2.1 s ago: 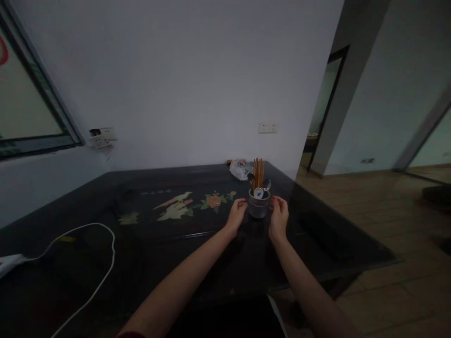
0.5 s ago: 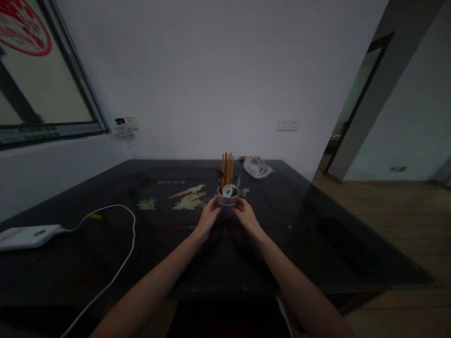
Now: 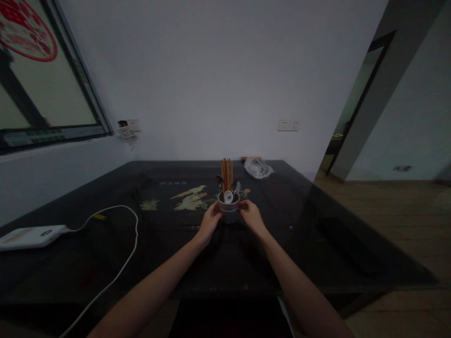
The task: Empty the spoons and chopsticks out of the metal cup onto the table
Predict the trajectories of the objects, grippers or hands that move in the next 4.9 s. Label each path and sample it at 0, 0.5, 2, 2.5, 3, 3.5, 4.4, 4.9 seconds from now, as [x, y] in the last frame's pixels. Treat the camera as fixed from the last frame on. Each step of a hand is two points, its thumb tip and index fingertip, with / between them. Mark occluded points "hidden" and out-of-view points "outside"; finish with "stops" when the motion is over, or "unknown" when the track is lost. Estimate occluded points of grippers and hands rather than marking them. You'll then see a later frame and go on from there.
white ceramic spoon: [228, 197] [228, 197] [231, 198] [232, 185] [225, 203] [201, 190] [176, 209] [177, 211]
left hand: [223, 215]/[224, 201] [224, 214]/[225, 204] [224, 213]/[223, 202] [217, 204]/[217, 196] [226, 208]/[224, 216] [202, 196]/[201, 204] [175, 210]/[173, 216] [176, 212]/[174, 217]
right hand: [242, 210]/[238, 205] [245, 206]/[242, 206] [234, 192]/[236, 193] [241, 170]/[243, 174] [229, 185]/[232, 187] [248, 186]/[249, 191] [228, 196]/[229, 198] [227, 196]/[228, 199]

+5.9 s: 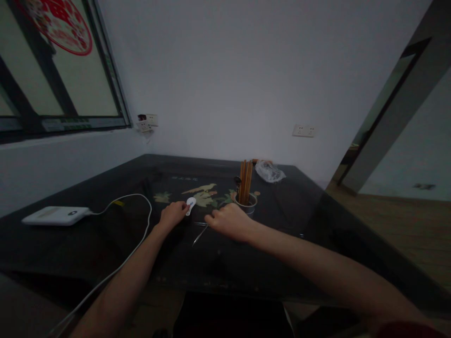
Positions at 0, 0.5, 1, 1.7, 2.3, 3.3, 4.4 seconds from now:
metal spoon: [200, 234] [189, 220] [195, 214] [199, 212] stops
bunch of wooden chopsticks: [246, 183] [246, 183] [246, 183] [246, 183] [246, 183] [251, 183] [271, 171]
metal spoon and chopstick bunch: hidden hidden hidden hidden hidden [247, 182] [251, 164]
left hand: [190, 206]/[187, 211] [187, 201]/[183, 208] [186, 199]/[184, 206] [185, 197]/[185, 200] [229, 192]/[230, 187] [245, 189]/[242, 191] [243, 167]/[244, 168]
right hand: [213, 220]/[212, 223] [200, 209]/[197, 207] [204, 205]/[202, 206] [203, 209]/[200, 209] [254, 184]/[254, 182] [245, 188]/[245, 188] [261, 169]/[262, 172]

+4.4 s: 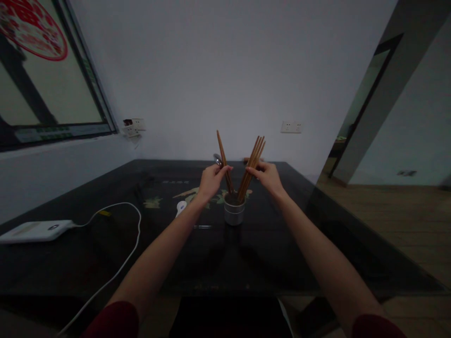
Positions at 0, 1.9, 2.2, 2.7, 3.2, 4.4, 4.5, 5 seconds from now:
metal cup: [234, 211] [234, 211] [234, 211] [234, 211] [234, 211] [212, 202] [211, 202] [205, 200]
bunch of wooden chopsticks: [251, 170] hidden [191, 215] stops
metal spoon and chopstick bunch: [224, 164] [166, 216] stops
left hand: [229, 167]/[231, 168] [177, 206]/[173, 210] [178, 206]/[174, 210] [186, 198]/[182, 200] [219, 206]/[221, 204] [203, 205]/[207, 201] [202, 204]/[206, 201] [197, 200]/[200, 199]

